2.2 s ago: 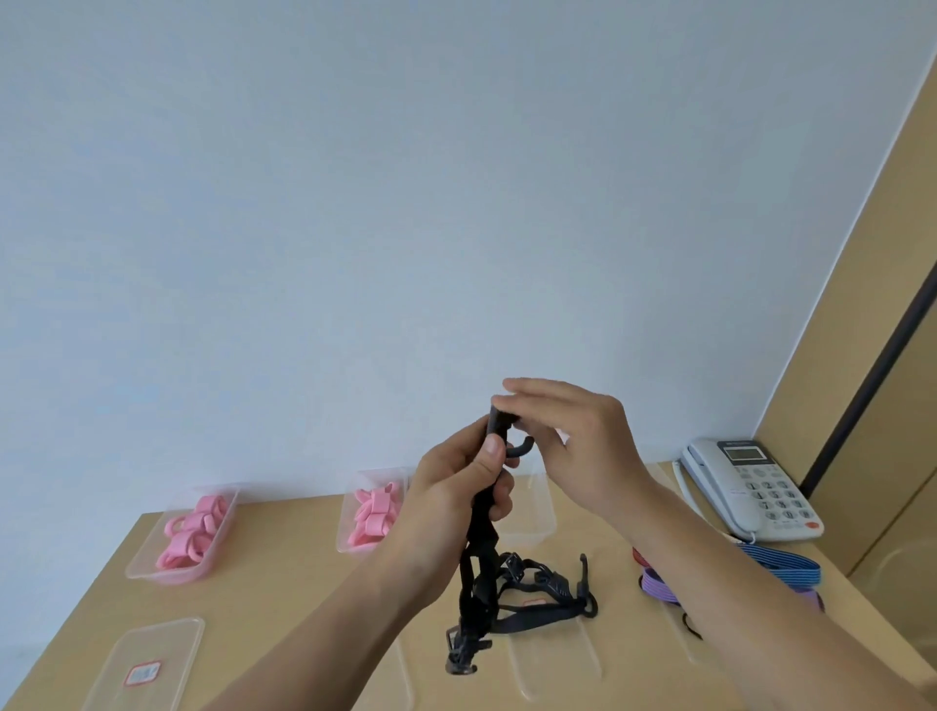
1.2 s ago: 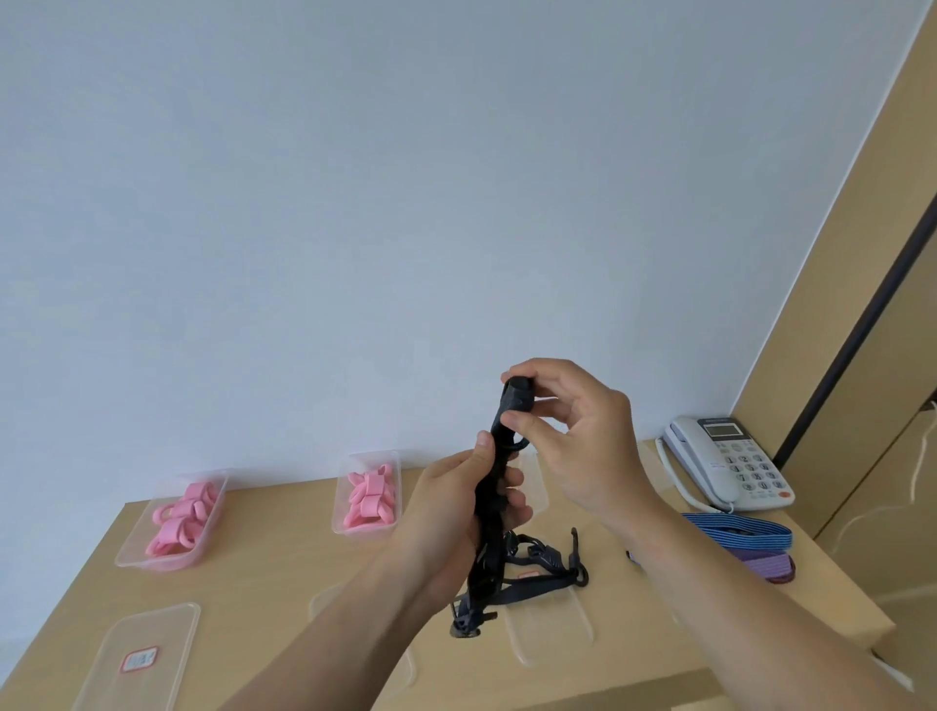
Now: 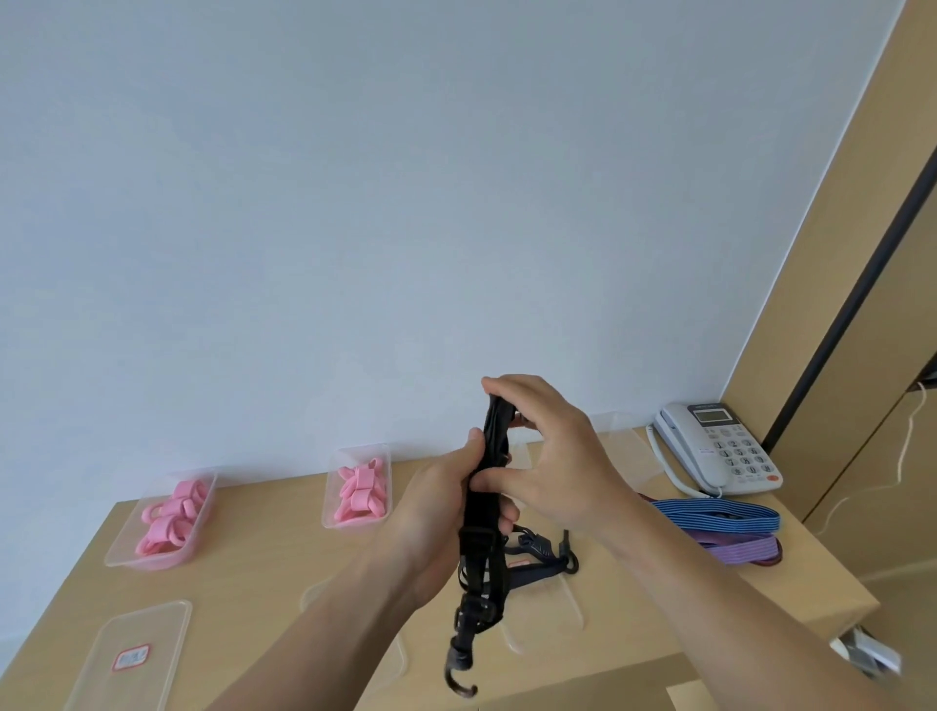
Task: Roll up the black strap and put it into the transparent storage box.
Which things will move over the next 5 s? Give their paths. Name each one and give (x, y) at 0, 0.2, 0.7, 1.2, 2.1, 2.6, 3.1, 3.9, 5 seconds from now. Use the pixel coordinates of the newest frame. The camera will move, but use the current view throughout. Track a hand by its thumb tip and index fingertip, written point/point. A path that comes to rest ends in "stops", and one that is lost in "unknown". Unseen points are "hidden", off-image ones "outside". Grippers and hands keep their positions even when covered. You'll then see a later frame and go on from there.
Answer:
black strap with hooks: (482, 520) (480, 496) (484, 502) (470, 460) (460, 482) (441, 502) (432, 518) (477, 444) (503, 450)
left hand: (480, 427)/(517, 473) (474, 430)/(503, 465) (476, 416)/(518, 462) (486, 400)/(481, 407) (475, 443)/(478, 430) (458, 527)/(471, 485) (444, 511)/(477, 485) (493, 456)/(483, 440) (484, 448)/(491, 440)
right hand: (473, 481)/(481, 386) (483, 437)/(491, 368) (496, 418)/(492, 392) (474, 462)/(475, 431) (492, 487)/(481, 468) (440, 488)/(464, 428) (457, 456)/(448, 448) (495, 447)/(476, 435) (501, 464)/(513, 461)

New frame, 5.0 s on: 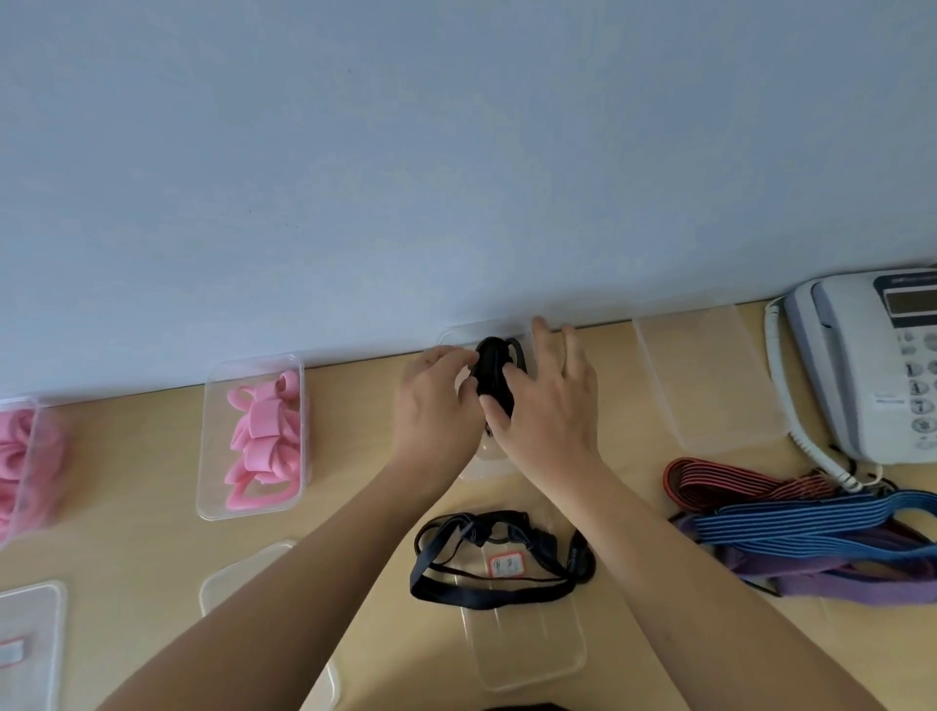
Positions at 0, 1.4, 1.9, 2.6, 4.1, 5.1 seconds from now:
black strap with hooks: (496, 372) (492, 393) stops
black strap with hooks: (499, 559) outside hidden hidden hidden hidden
left hand: (460, 377)/(476, 355) outside unknown

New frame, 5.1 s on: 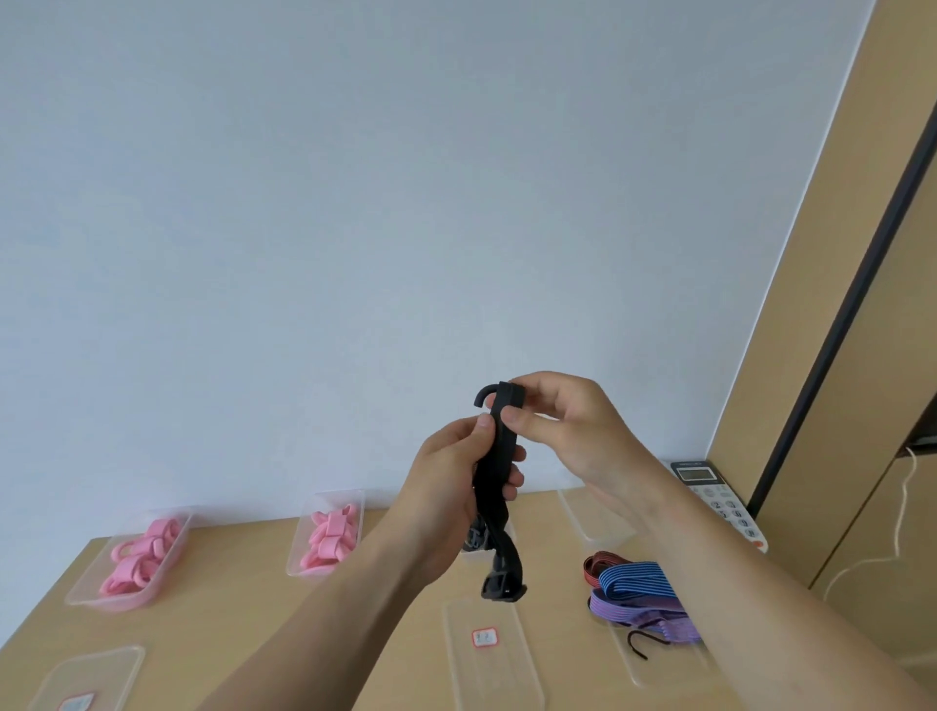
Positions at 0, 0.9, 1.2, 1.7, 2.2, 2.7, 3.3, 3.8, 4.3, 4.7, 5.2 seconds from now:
black strap with hooks: (495, 484) (491, 502) (467, 462) (466, 495) (435, 534) (409, 570) (471, 490) (485, 503) (465, 496) (476, 496) (453, 518)
left hand: (488, 417)/(516, 444) (459, 417)/(509, 437) (456, 389)/(467, 419) (470, 428)/(467, 438) (479, 524)/(478, 511) (430, 566)/(426, 525) (478, 507)/(473, 484) (489, 518)/(488, 487) (492, 512)/(487, 511) (493, 499)/(487, 510) (511, 504)/(499, 496)
right hand: (505, 410)/(495, 400) (501, 467)/(485, 445) (460, 509)/(488, 423) (483, 504)/(477, 477) (448, 470)/(456, 450) (409, 582)/(413, 537) (475, 527)/(474, 509) (511, 533)/(499, 508) (520, 536)/(506, 517) (518, 538)/(501, 526) (542, 551)/(535, 534)

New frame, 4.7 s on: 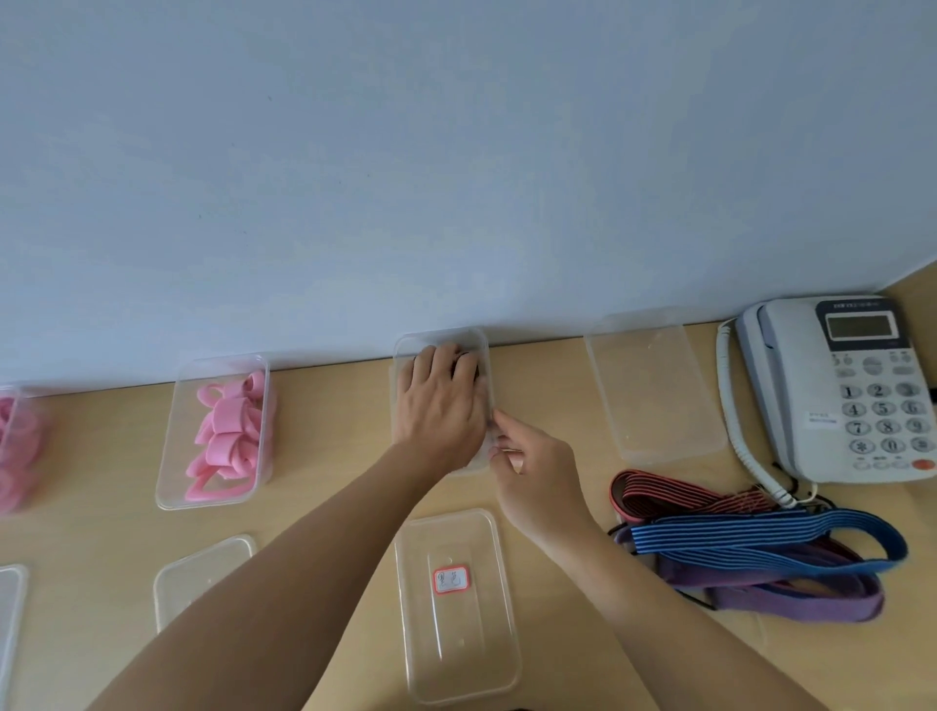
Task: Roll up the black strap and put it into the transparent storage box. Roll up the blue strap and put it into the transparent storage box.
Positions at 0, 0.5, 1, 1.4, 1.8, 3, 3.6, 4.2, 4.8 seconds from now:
black strap with hooks: (451, 359) (413, 402) stops
blue striped strap: (764, 540) (764, 540) (758, 532) (772, 518) (833, 528) outside hidden hidden hidden
left hand: (476, 376)/(469, 378) (500, 407)/(481, 385) (714, 568)/(725, 506) (696, 544)/(691, 507) (780, 563)/(805, 510) unknown
right hand: (509, 453)/(483, 430) (543, 503)/(535, 465) (835, 587)/(824, 519) (879, 573)/(877, 521) (922, 611)/(918, 522) unknown

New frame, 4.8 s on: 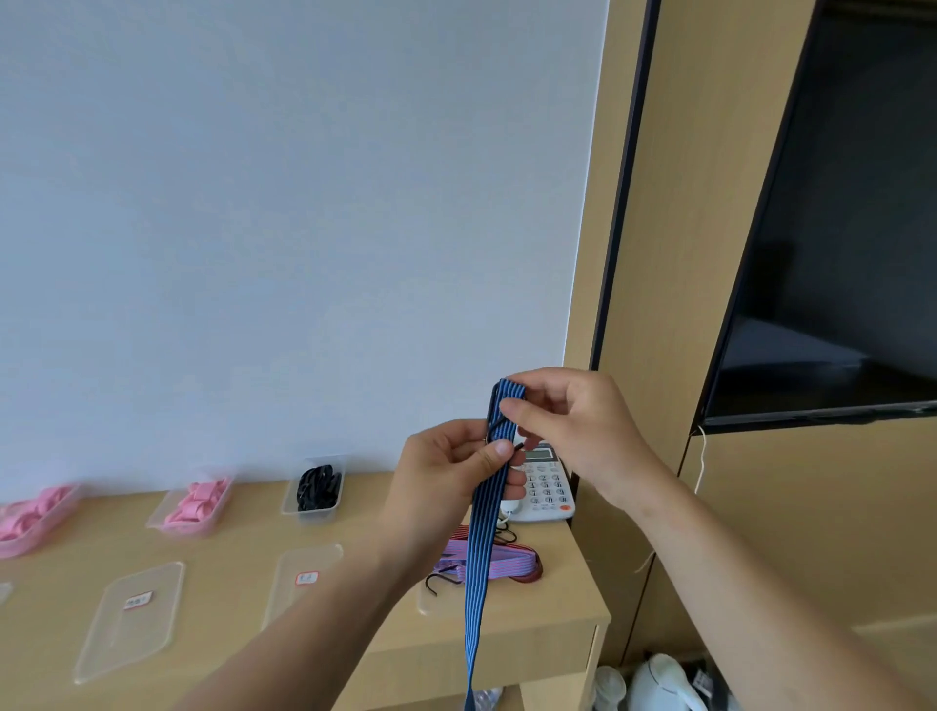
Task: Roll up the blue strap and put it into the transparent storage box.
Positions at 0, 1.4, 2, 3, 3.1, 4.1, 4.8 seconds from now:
blue striped strap: (489, 484) (501, 506) (502, 491) (489, 497) (489, 498) (492, 511) (496, 506)
left hand: (501, 445)/(509, 439) (491, 450)/(514, 459) (502, 471)/(505, 460) (482, 474)/(509, 454) (483, 477)/(511, 455) (481, 460)/(506, 473) (499, 474)/(500, 480)
right hand: (505, 401)/(500, 380) (498, 502)/(493, 412) (519, 429)/(511, 411) (484, 508)/(487, 424) (481, 493)/(490, 414) (498, 489)/(497, 431) (504, 451)/(500, 440)

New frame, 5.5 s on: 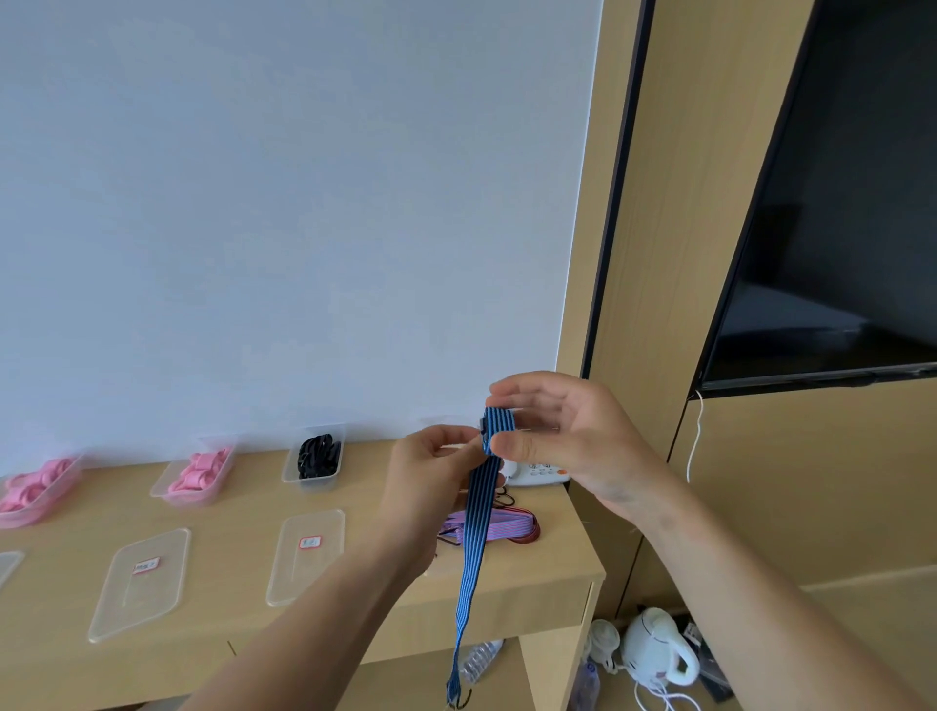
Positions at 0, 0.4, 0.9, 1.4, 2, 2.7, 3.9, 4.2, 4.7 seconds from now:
blue striped strap: (486, 476) (494, 465) (504, 450) (485, 461) (495, 440) (486, 446) (493, 435) (494, 425) (487, 435)
left hand: (486, 442)/(488, 445) (488, 422)/(509, 435) (506, 449)/(507, 436) (488, 430)/(484, 414) (494, 415)/(511, 415) (483, 420)/(483, 405) (488, 418)/(504, 420) (489, 402)/(491, 398) (488, 406)/(481, 398)
right hand: (491, 450)/(492, 396) (483, 480)/(491, 399) (516, 394)/(510, 383) (504, 407)/(492, 392) (488, 434)/(490, 368) (508, 390)/(493, 378) (503, 387)/(499, 361) (498, 411)/(487, 378) (516, 371)/(490, 367)

